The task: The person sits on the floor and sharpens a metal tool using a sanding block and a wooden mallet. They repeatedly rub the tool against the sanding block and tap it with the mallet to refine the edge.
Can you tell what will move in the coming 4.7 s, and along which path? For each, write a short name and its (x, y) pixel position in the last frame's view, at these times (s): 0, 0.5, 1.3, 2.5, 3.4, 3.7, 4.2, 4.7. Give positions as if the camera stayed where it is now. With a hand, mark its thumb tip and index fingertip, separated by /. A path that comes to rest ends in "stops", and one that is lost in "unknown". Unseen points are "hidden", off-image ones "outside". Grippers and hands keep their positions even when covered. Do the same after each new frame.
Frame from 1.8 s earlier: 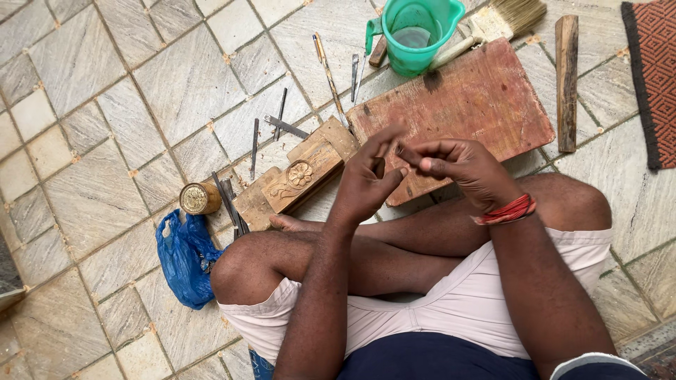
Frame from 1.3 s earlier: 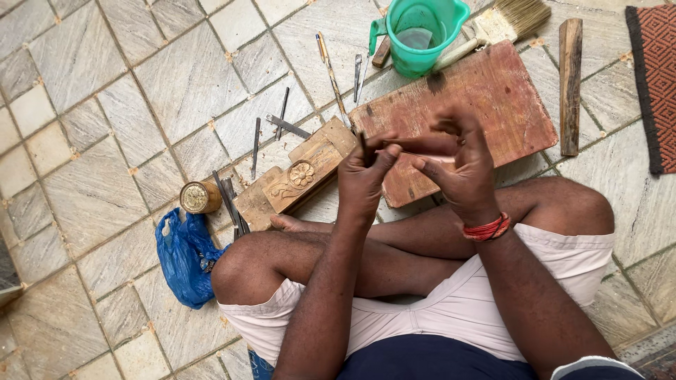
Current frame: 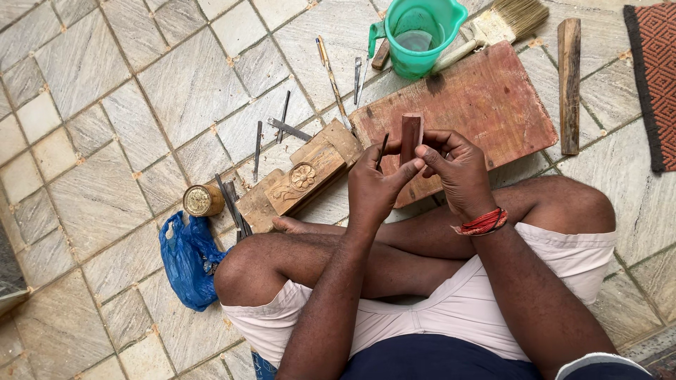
reddish-brown sandpaper piece: (411, 139) (411, 141) (394, 138) (405, 145) (394, 150) (423, 153) (441, 187) (432, 158)
thin metal carving chisel: (381, 151) (372, 151) (375, 156) (387, 165) (366, 156) (404, 160) (416, 185) (350, 154)
left hand: (418, 164)/(400, 149) (404, 160)/(397, 143) (405, 158)/(391, 139) (404, 164)/(399, 148) (403, 160)/(396, 149) (403, 166)/(403, 159) (412, 177)/(422, 147) (337, 137)/(350, 146)
right hand: (421, 149)/(421, 137) (429, 143)/(427, 129) (408, 154)/(405, 136) (414, 142)/(420, 123) (417, 169)/(409, 159) (442, 143)/(426, 137) (428, 165)/(419, 169) (439, 157)/(428, 153)

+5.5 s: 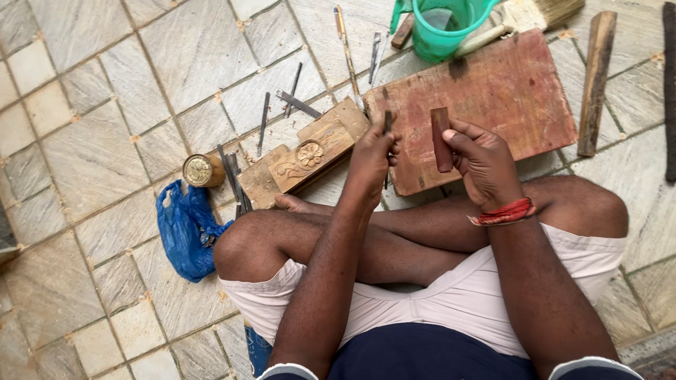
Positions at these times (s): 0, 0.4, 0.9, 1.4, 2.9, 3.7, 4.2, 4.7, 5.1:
reddish-brown sandpaper piece: (441, 139) (451, 130) (455, 143) (425, 145) (417, 132) (409, 105) (428, 121) (414, 120) (417, 129)
thin metal carving chisel: (388, 146) (408, 207) (403, 213) (408, 141) (418, 149) (418, 147) (414, 142) (428, 161) (425, 153)
left hand: (390, 131)/(393, 113) (403, 191)/(408, 187) (402, 208)/(401, 201) (407, 152)/(397, 147) (419, 167)/(411, 170) (419, 169)/(414, 168) (420, 164)/(414, 168) (420, 169)/(414, 175) (421, 172)/(417, 176)
right hand: (449, 135)/(442, 123) (459, 122)/(458, 116) (457, 132)/(453, 129) (424, 134)/(429, 130) (416, 122)/(422, 125) (409, 96)/(414, 97) (423, 112)/(430, 111) (413, 113)/(420, 115) (419, 124)/(427, 128)

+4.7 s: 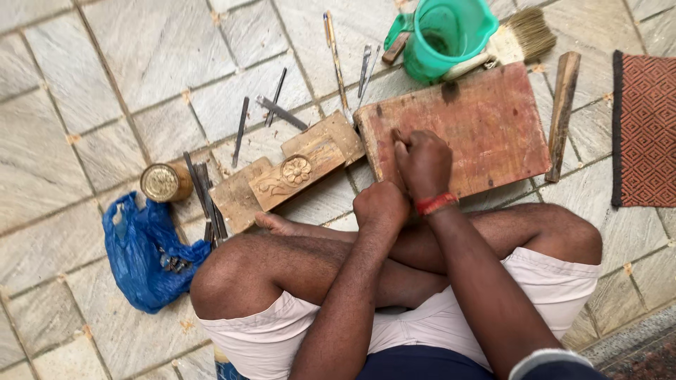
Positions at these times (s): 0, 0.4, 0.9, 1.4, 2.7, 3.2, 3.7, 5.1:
reddish-brown sandpaper piece: (398, 148) (401, 158) (399, 160) (426, 160) (383, 115) (390, 121) (387, 107) (380, 95)
thin metal carving chisel: (407, 188) (404, 180) (401, 170) (398, 160) hidden (387, 124) (388, 127) hidden
left hand: (400, 196)/(392, 201) (399, 198)/(394, 201) (400, 201)/(394, 205) (404, 185)/(391, 191) (383, 155)/(385, 160) (389, 156)/(388, 164) stops
right hand: (397, 141)/(404, 143) (403, 153)/(410, 157) (401, 153)/(410, 156) (424, 150)/(434, 152) (381, 108)/(387, 108) (389, 115)/(395, 117) (385, 104)/(391, 106) (380, 98)/(386, 101)

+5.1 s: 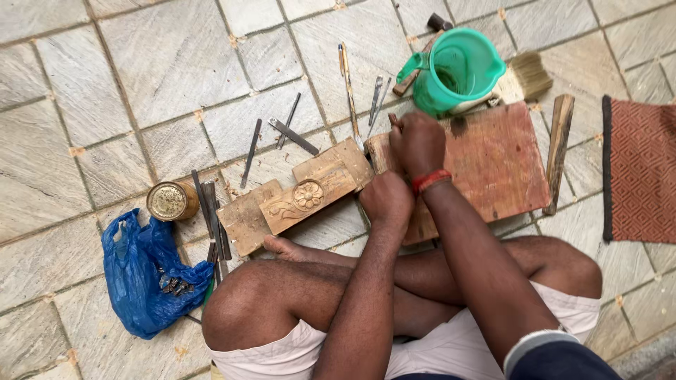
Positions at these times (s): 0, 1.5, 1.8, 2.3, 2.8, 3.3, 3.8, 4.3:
reddish-brown sandpaper piece: (394, 126) (399, 128) (387, 112) (443, 194) (460, 184) (424, 182) stops
thin metal carving chisel: hidden (397, 152) (395, 152) (391, 152) (429, 173) (466, 228) (458, 216) (483, 216)
left hand: (395, 183)/(396, 192) (400, 181)/(393, 187) (394, 182)/(392, 188) (402, 168)/(386, 172) (426, 199)/(424, 203) (451, 229)/(447, 213) (458, 232)/(453, 221) (457, 233)/(457, 221)
right hand: (394, 128)/(400, 131) (397, 127)/(401, 129) (387, 114)/(393, 117) (445, 182)/(443, 182) (468, 177)/(460, 167) (466, 220)/(457, 205) (459, 229)/(458, 217) (473, 227)/(485, 220)

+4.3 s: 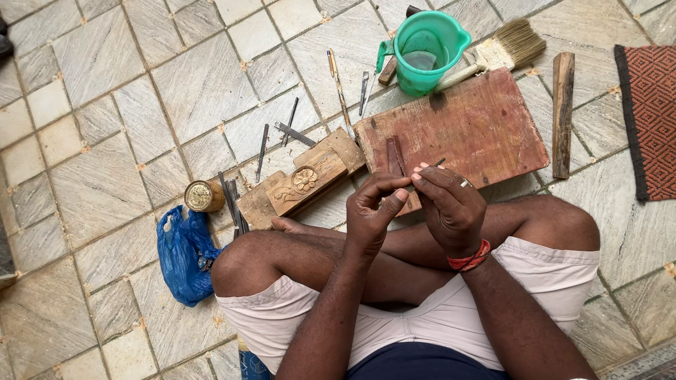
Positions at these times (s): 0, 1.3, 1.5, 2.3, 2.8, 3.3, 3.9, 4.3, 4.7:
reddish-brown sandpaper piece: (395, 157) (395, 157) (395, 157) (399, 159) (405, 162) (400, 166) (412, 175) stops
thin metal carving chisel: (423, 173) (407, 181) (409, 182) (441, 168) (430, 167) (428, 168) (455, 164) (440, 161) (433, 203)
left hand: (403, 193)/(406, 183) (395, 186)/(401, 183) (401, 190)/(402, 185) (415, 176)/(383, 157) (400, 175)/(393, 166) (383, 168)/(396, 162) (386, 163)/(404, 182) (406, 177)/(407, 179) (403, 175)/(398, 178)
right hand: (414, 185)/(414, 174) (411, 187)/(411, 178) (412, 187)/(411, 179) (442, 166)/(438, 155) (422, 166)/(421, 158) (421, 172)/(419, 168) (429, 165)/(431, 156) (426, 164)/(420, 160) (423, 175)/(413, 166)

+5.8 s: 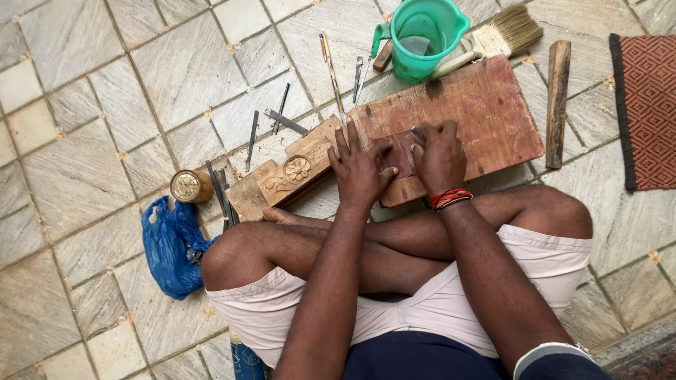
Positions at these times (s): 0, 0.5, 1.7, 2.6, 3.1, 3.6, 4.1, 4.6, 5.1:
thin metal carving chisel: (419, 136) (407, 161) (410, 168) (429, 145) (429, 149) (429, 147) (428, 146) (428, 144) (416, 166)
right hand: (415, 146)/(426, 128) (405, 160)/(405, 156) (412, 162)/(409, 161) (406, 157)/(408, 152) (406, 150)/(408, 147) (411, 159)/(412, 158) (407, 149)/(409, 148) (408, 148)/(409, 146) (412, 164)/(409, 162)

